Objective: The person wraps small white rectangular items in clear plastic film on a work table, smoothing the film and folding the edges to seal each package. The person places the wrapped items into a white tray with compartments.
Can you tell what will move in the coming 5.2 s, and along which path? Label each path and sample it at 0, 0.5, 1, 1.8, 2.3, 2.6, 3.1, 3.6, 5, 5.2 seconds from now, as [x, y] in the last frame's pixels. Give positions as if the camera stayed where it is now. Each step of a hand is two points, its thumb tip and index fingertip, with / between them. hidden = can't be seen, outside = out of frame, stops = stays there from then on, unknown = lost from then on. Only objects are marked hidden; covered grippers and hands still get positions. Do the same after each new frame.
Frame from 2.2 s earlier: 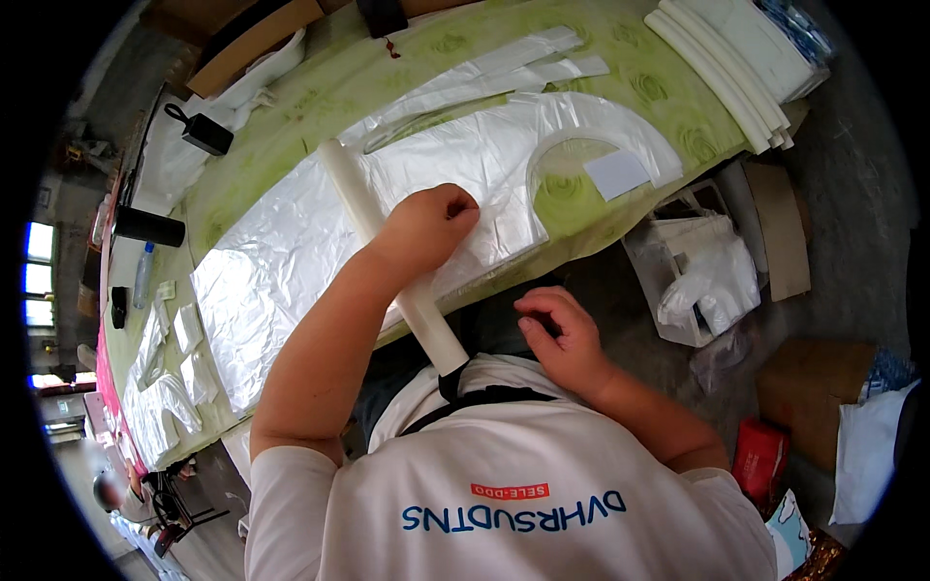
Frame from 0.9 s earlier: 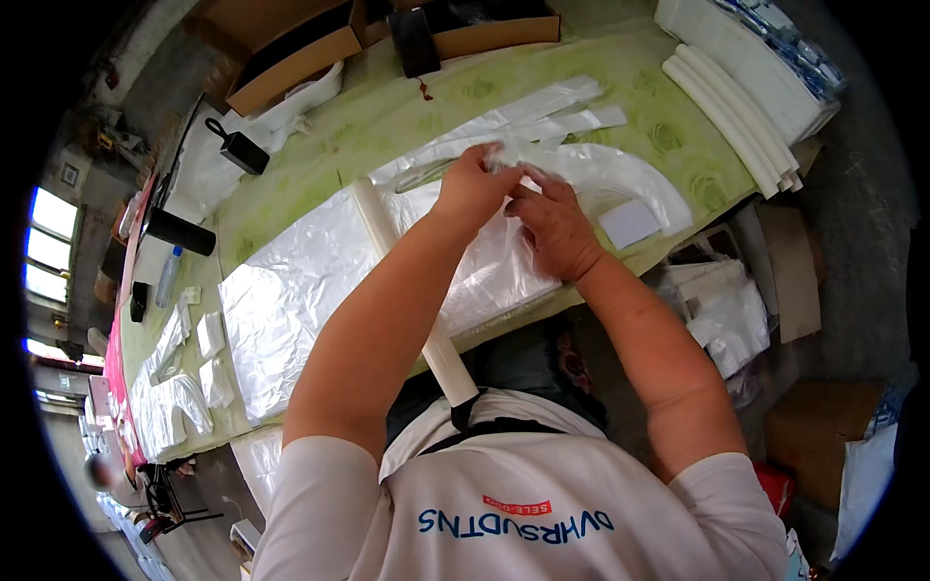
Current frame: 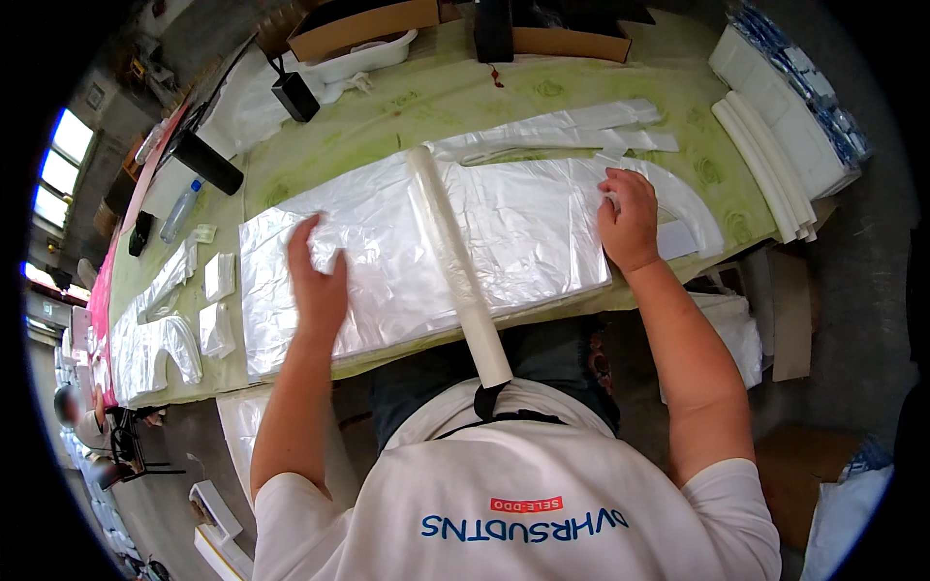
cream-colored rolling tube: [458, 264] [449, 264] [418, 277] [401, 281] [399, 280] [395, 280] [345, 293] [275, 315] [400, 334] [407, 332]
thin translucent plastic apron: [450, 254] [427, 256] [404, 260] [398, 254] [378, 259] [374, 252] [327, 271] [264, 298] [393, 312] [398, 306]
left hand: [337, 254]/[310, 215] [423, 294]/[423, 239] [437, 293]/[424, 256] [400, 317]/[395, 261] [383, 298]/[367, 249] [394, 300]/[413, 270] [361, 344]/[352, 301] [288, 347]/[256, 312] [431, 402]/[385, 343] [432, 390]/[386, 337]
right hand: [608, 202]/[606, 187] [463, 364]/[453, 338] [482, 298]/[474, 270] [622, 154]/[632, 136] [417, 257]/[407, 205] [385, 341]/[367, 320] [440, 384]/[420, 378] [454, 382]/[436, 378] [411, 365]/[417, 373] [424, 366]/[430, 375]

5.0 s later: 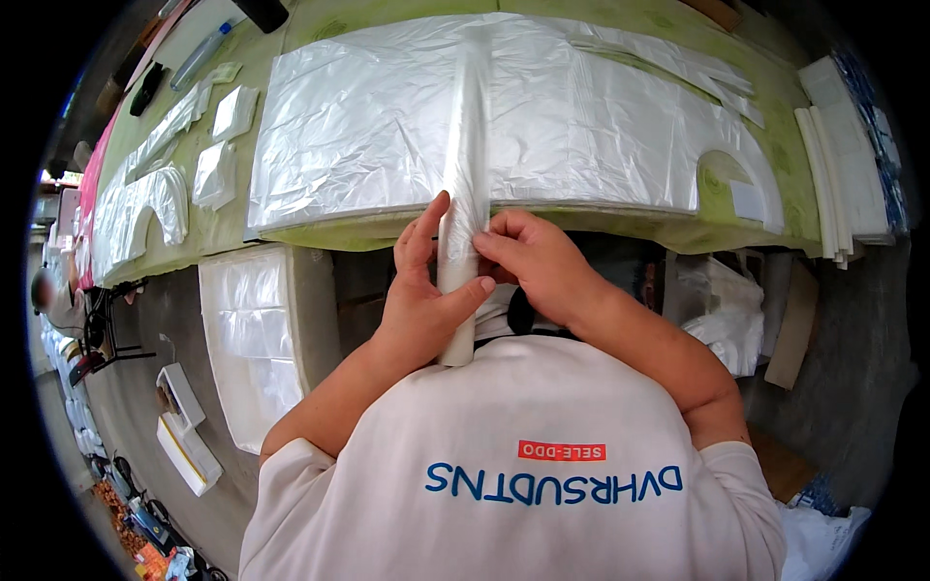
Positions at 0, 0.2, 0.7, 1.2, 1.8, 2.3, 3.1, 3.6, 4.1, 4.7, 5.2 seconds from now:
cream-colored rolling tube: [464, 196] [473, 196] [523, 173] [567, 195] [578, 205] [561, 183] [660, 243] [593, 109] [630, 102] stops
thin translucent plastic apron: [465, 167] [476, 159] [545, 136] [584, 157] [598, 163] [571, 148] [561, 122] [543, 160] [544, 167] [534, 124] [535, 170]
left hand: [483, 286]/[440, 204] [493, 270]/[444, 197] [532, 247]/[504, 179] [551, 107]/[539, 64] [528, 83]/[510, 85] [494, 43]/[489, 48] [557, 220]/[580, 132] [512, 225]/[557, 204] [512, 228]/[559, 194] [518, 170]/[521, 103] [493, 222]/[530, 172]
right hand: [475, 234]/[475, 246] [489, 239]/[489, 252] [542, 221]/[535, 197] [599, 261]/[601, 219] [617, 285]/[614, 242] [596, 291]/[601, 245] [687, 370]/[696, 319] [670, 172]/[673, 133] [566, 222]/[559, 183] [551, 161]/[565, 138] [561, 229]/[561, 202]

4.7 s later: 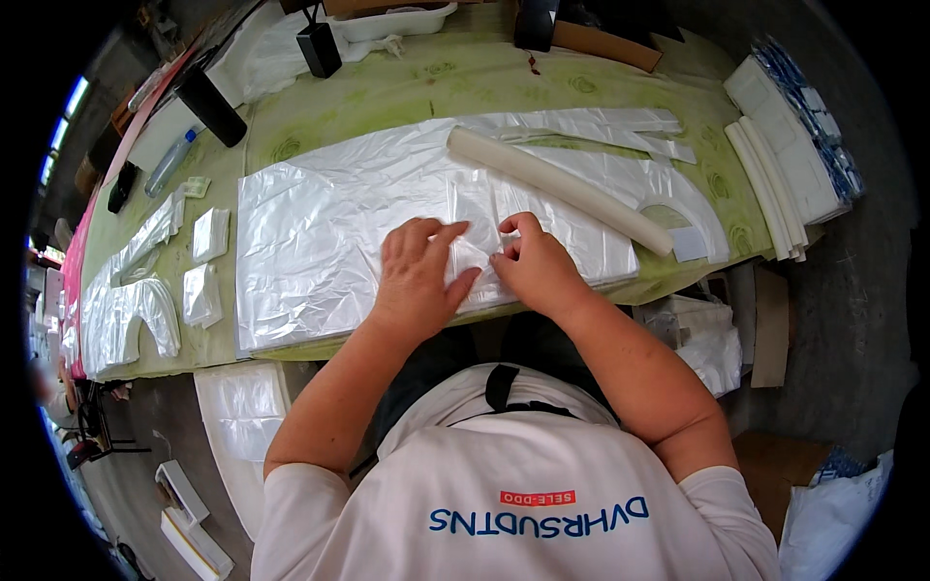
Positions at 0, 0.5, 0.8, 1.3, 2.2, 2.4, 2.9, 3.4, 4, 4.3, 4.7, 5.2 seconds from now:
cream-colored rolling tube: [562, 186] [562, 186] [562, 186] [562, 186] [562, 186] [562, 186] [562, 186] [562, 186] [551, 187] [511, 220] [519, 231] [517, 238]
thin translucent plastic apron: [474, 240] [477, 281] [475, 286] [465, 262] [470, 336] [480, 349] [422, 323] [202, 288] stops
thin translucent plastic apron: [429, 211] [429, 211] [429, 211] [429, 211] [429, 211] [429, 211] [429, 211] [429, 211] [429, 211] [429, 211] [429, 211] [518, 199]
left hand: [469, 275]/[462, 215] [455, 324]/[480, 274] [447, 312]/[469, 274] [449, 280]/[432, 233] [461, 322]/[477, 311] [473, 336]/[482, 324] [396, 335]/[397, 319] [187, 289]/[189, 279] [369, 283]/[373, 268] [525, 251]/[530, 212] [552, 243]/[567, 209] [585, 244]/[573, 240]
right hand: [498, 259]/[508, 233] [514, 321]/[511, 296] [515, 305]/[499, 282] [493, 264]/[501, 267] [494, 341]/[477, 297] [491, 329]/[487, 308] [483, 317]/[484, 302] [498, 324]/[496, 312] [618, 259]/[624, 222] [540, 322]/[557, 265] [531, 347]/[549, 294] [590, 343]/[598, 317]

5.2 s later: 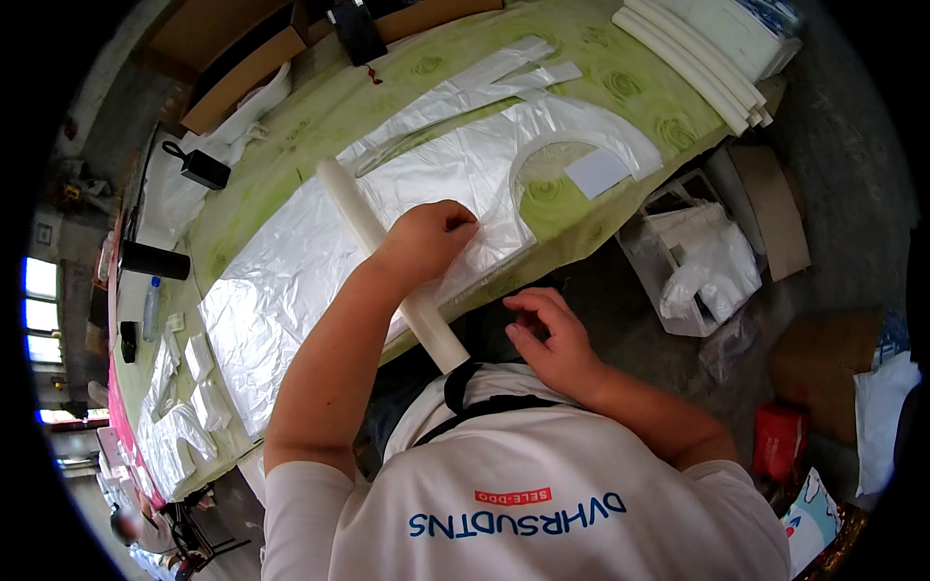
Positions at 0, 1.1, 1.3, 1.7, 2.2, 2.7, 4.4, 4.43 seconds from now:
cream-colored rolling tube: [389, 269] [389, 269] [389, 269] [389, 269] [389, 269] [373, 270] [322, 301] [322, 304]
thin translucent plastic apron: [429, 203] [450, 217] [454, 216] [418, 165] [396, 254] [405, 245] [363, 264] [364, 265]
left hand: [474, 232]/[466, 230] [491, 112]/[464, 115] [499, 137]/[481, 124] [328, 132]/[330, 130] [229, 312]/[218, 303] [369, 269]/[351, 239] [356, 320]/[340, 279] [356, 320]/[340, 279]
right hand: [512, 333]/[510, 304] [498, 178]/[495, 153] [495, 185]/[488, 170] [514, 161]/[513, 129] [529, 153]/[526, 126] [427, 321]/[412, 304] [496, 111]/[488, 84] [471, 135]/[462, 105]

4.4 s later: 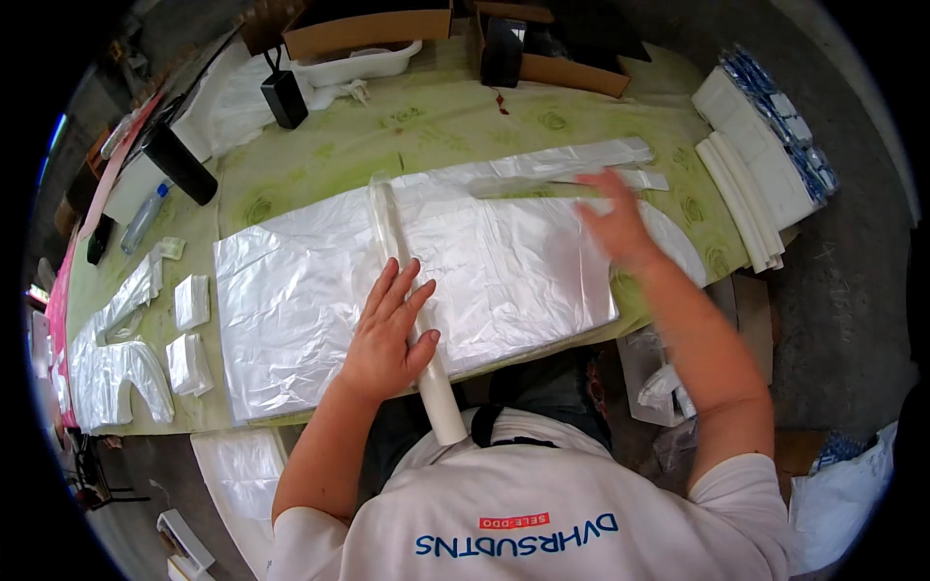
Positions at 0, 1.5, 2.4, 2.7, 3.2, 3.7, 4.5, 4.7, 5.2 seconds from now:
cream-colored rolling tube: [413, 308] [339, 335] [254, 346] [233, 349] [216, 347] [406, 342] [453, 324] [470, 321] [471, 316]
thin translucent plastic apron: [407, 276] [329, 304] [248, 319] [227, 317] [210, 321] [393, 307] [442, 303] [458, 299] [454, 296]
left hand: [432, 335]/[432, 288] [340, 376]/[336, 351] [251, 370]/[243, 334] [251, 366]/[225, 332] [231, 362]/[195, 327] [390, 324]/[370, 275] [429, 282]/[408, 239] [403, 232]/[372, 196] [395, 202]/[386, 210]
right hand: [583, 207]/[585, 177] [480, 409]/[467, 405] [493, 412]/[481, 405] [491, 413]/[478, 407] [492, 414]/[482, 408] [474, 412]/[463, 356] [496, 416]/[492, 357] [507, 417]/[505, 360] [511, 412]/[505, 354]

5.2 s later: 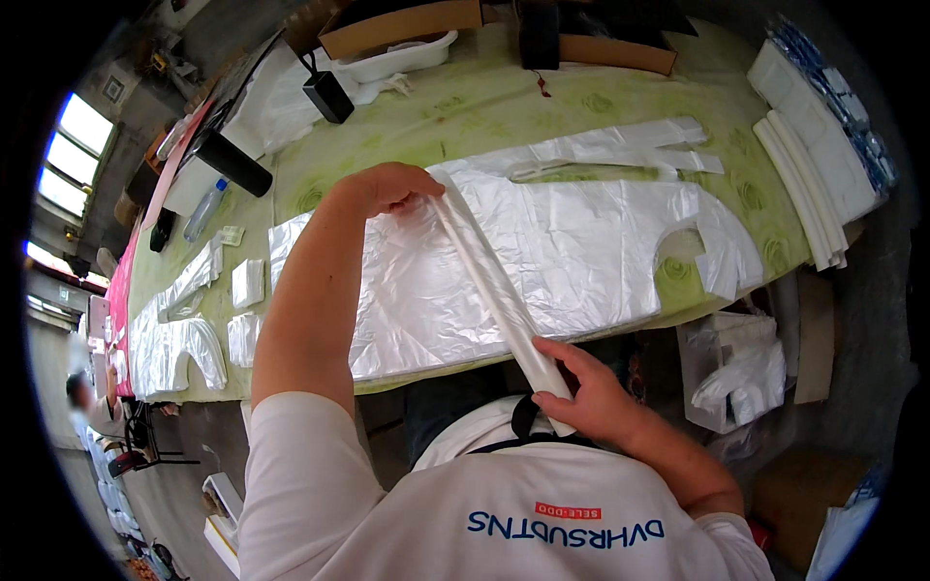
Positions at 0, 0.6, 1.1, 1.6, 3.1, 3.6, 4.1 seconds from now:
cream-colored rolling tube: [503, 301] [588, 373] [655, 370] [545, 227] [570, 215] stops
thin translucent plastic apron: [491, 280] [506, 267] [503, 279] [493, 313] [487, 273] [504, 296] [509, 297]
left hand: [437, 189]/[430, 196] [439, 188]/[434, 190] [502, 297]/[488, 218] [479, 364]/[519, 334] [485, 321]/[471, 267] [505, 373]/[517, 299] [489, 344]/[515, 295]
right hand: [538, 401]/[538, 341] [648, 488]/[647, 445] [685, 469]/[688, 433] [620, 270]/[622, 233] [497, 280]/[504, 282] [520, 338]/[525, 305] [547, 353]/[524, 318]

